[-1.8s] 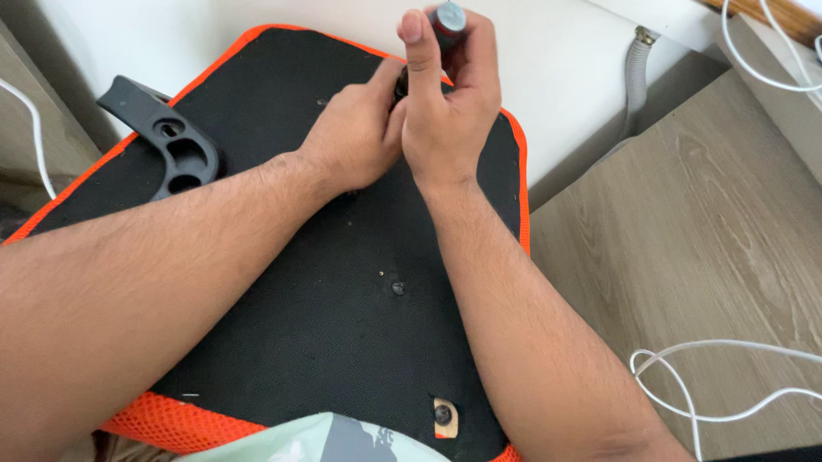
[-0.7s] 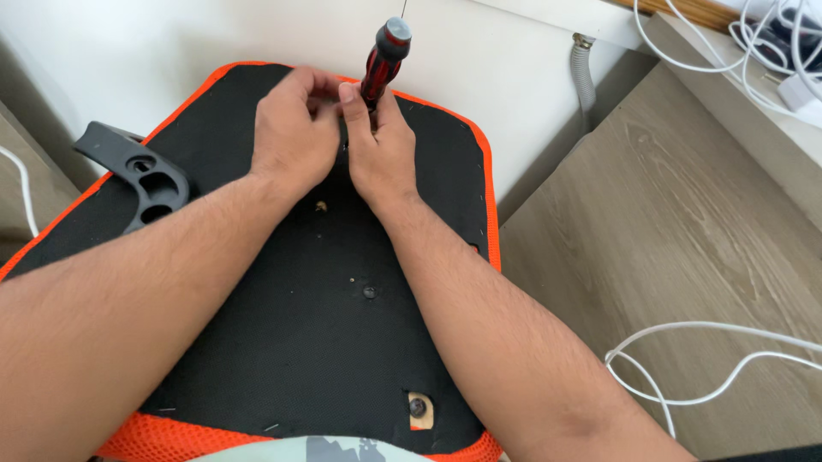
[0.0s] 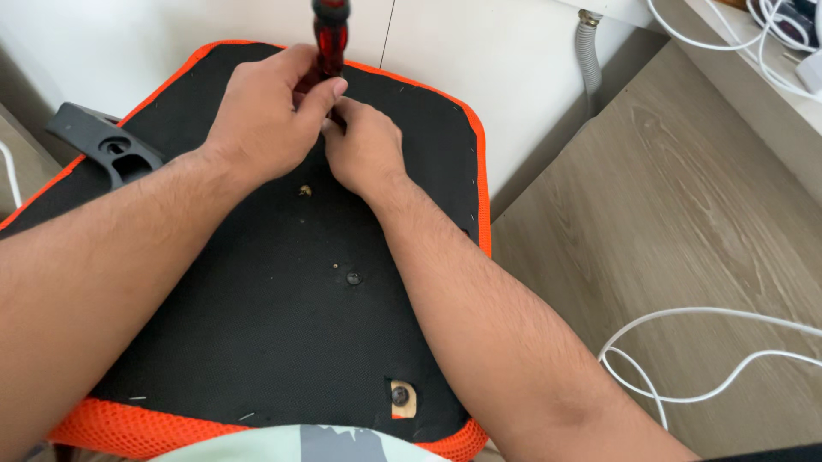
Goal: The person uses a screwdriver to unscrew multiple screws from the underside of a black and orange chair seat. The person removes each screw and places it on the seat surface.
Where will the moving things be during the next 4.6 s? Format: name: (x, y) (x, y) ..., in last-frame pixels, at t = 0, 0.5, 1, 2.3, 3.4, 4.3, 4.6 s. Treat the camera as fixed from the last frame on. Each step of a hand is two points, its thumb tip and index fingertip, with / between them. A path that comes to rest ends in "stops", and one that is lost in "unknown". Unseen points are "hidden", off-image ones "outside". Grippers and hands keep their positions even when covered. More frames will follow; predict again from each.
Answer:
red and black screwdriver: (330, 58) (330, 50) (358, 62) (348, 62) (340, 50) (353, 51) (337, 46)

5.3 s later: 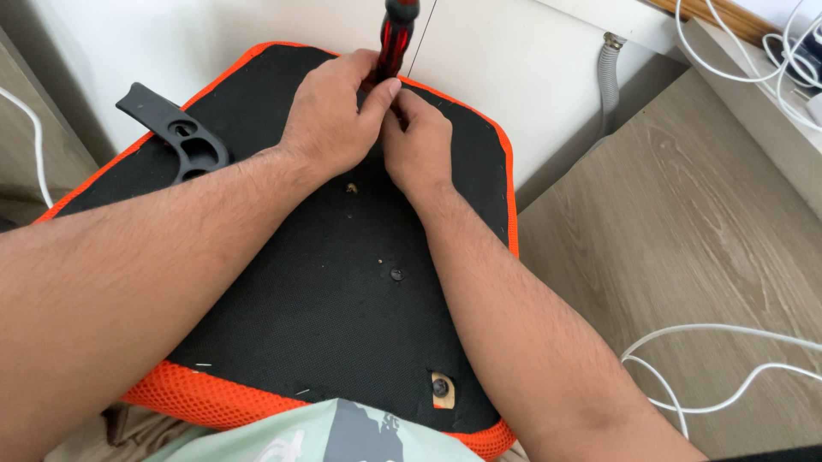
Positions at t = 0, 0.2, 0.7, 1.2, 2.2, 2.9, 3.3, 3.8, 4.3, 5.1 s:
right hand: (386, 104)/(383, 111) (380, 99)/(380, 92) (385, 95)/(382, 101) (384, 97)/(384, 97) (380, 102)/(378, 104) (376, 105)/(378, 99) (374, 110)/(376, 98) (378, 116)/(378, 112) (378, 114)/(377, 119) (374, 105)/(377, 101)

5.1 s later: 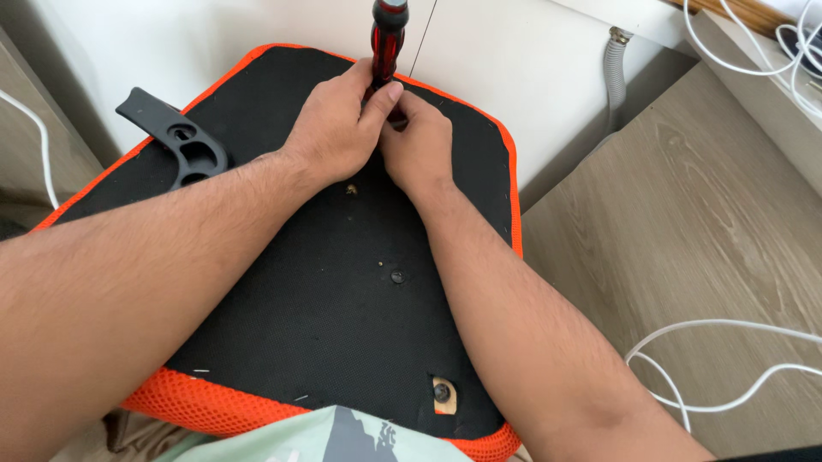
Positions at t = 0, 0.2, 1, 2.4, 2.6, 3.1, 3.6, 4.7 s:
left hand: (394, 87)/(389, 83) (394, 90)/(389, 83) (397, 91)/(391, 79) (395, 90)/(389, 86) (398, 90)/(392, 83) (401, 95)/(394, 88) (400, 93)/(392, 86) (391, 100)/(388, 104)
right hand: (376, 108)/(379, 103) (382, 110)/(382, 104) (381, 104)/(383, 97) (384, 101)/(386, 98) (382, 103)/(390, 98) (384, 101)/(385, 95) (380, 106)/(378, 102) (374, 120)/(379, 120)

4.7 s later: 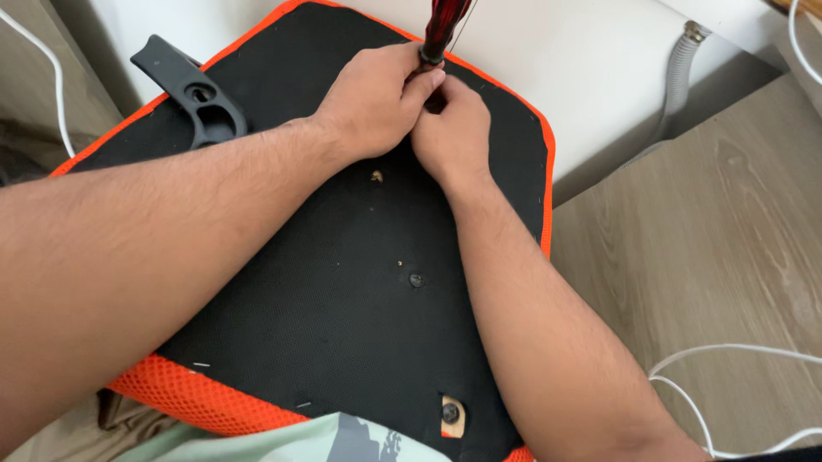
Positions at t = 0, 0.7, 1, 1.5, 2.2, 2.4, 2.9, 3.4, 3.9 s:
red and black screwdriver: (438, 38) (429, 11) (435, 14) (454, 32) (477, 37) (467, 35) (446, 22) (434, 21) (443, 14)
left hand: (437, 72)/(432, 76) (424, 85)/(429, 76) (421, 95)/(429, 83) (408, 133)/(409, 125) (422, 108)/(422, 96) (418, 95)/(425, 89) (416, 84)/(415, 83) (415, 80)/(410, 90) (414, 80)/(406, 95)
right hand: (414, 92)/(418, 93) (418, 50)/(439, 8) (427, 49)/(440, 18) (415, 47)/(447, 54) (441, 39)/(438, 44) (431, 45)/(433, 41) (408, 30)/(427, 45) (403, 36)/(429, 41) (407, 32)/(419, 27)

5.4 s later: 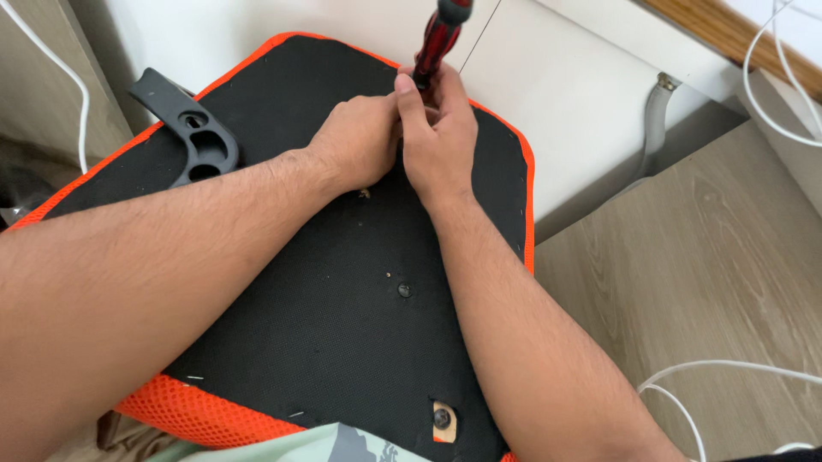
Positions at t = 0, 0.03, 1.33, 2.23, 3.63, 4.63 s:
right hand: (403, 82)/(413, 68) (404, 82)/(410, 67) (409, 78)/(420, 77) (401, 75)/(411, 71) (404, 85)/(428, 53) (399, 82)/(408, 75)

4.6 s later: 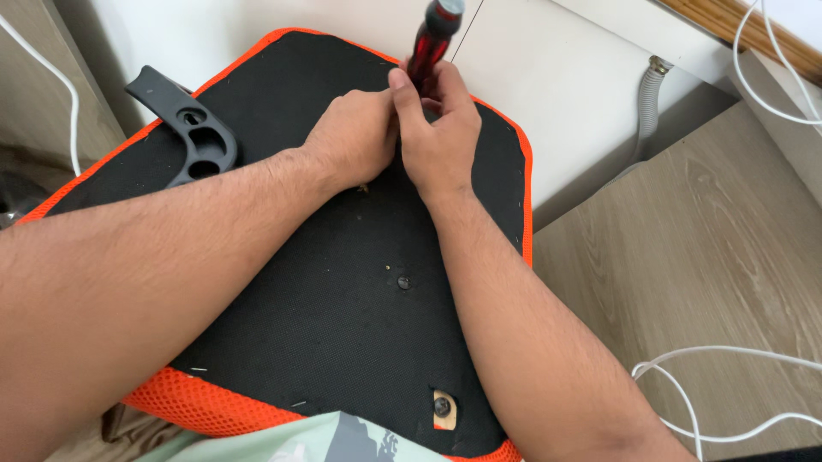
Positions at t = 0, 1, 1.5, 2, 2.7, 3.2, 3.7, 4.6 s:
red and black screwdriver: (424, 59) (433, 60) (446, 52) (465, 55) (399, 67) (391, 84) (391, 81) (399, 98)
left hand: (400, 118)/(401, 118) (402, 112)/(403, 114) (392, 135)/(396, 125) (396, 135)/(393, 130) (392, 139)/(388, 135) (386, 138)/(381, 133) (392, 140)/(381, 133) (395, 133)/(392, 131)
right hand: (397, 77)/(406, 70) (395, 76)/(417, 81) (410, 74)/(417, 71) (429, 68)/(434, 62) (405, 81)/(401, 98) (392, 95)/(390, 110) (391, 98)/(393, 109) (403, 126)/(413, 132)

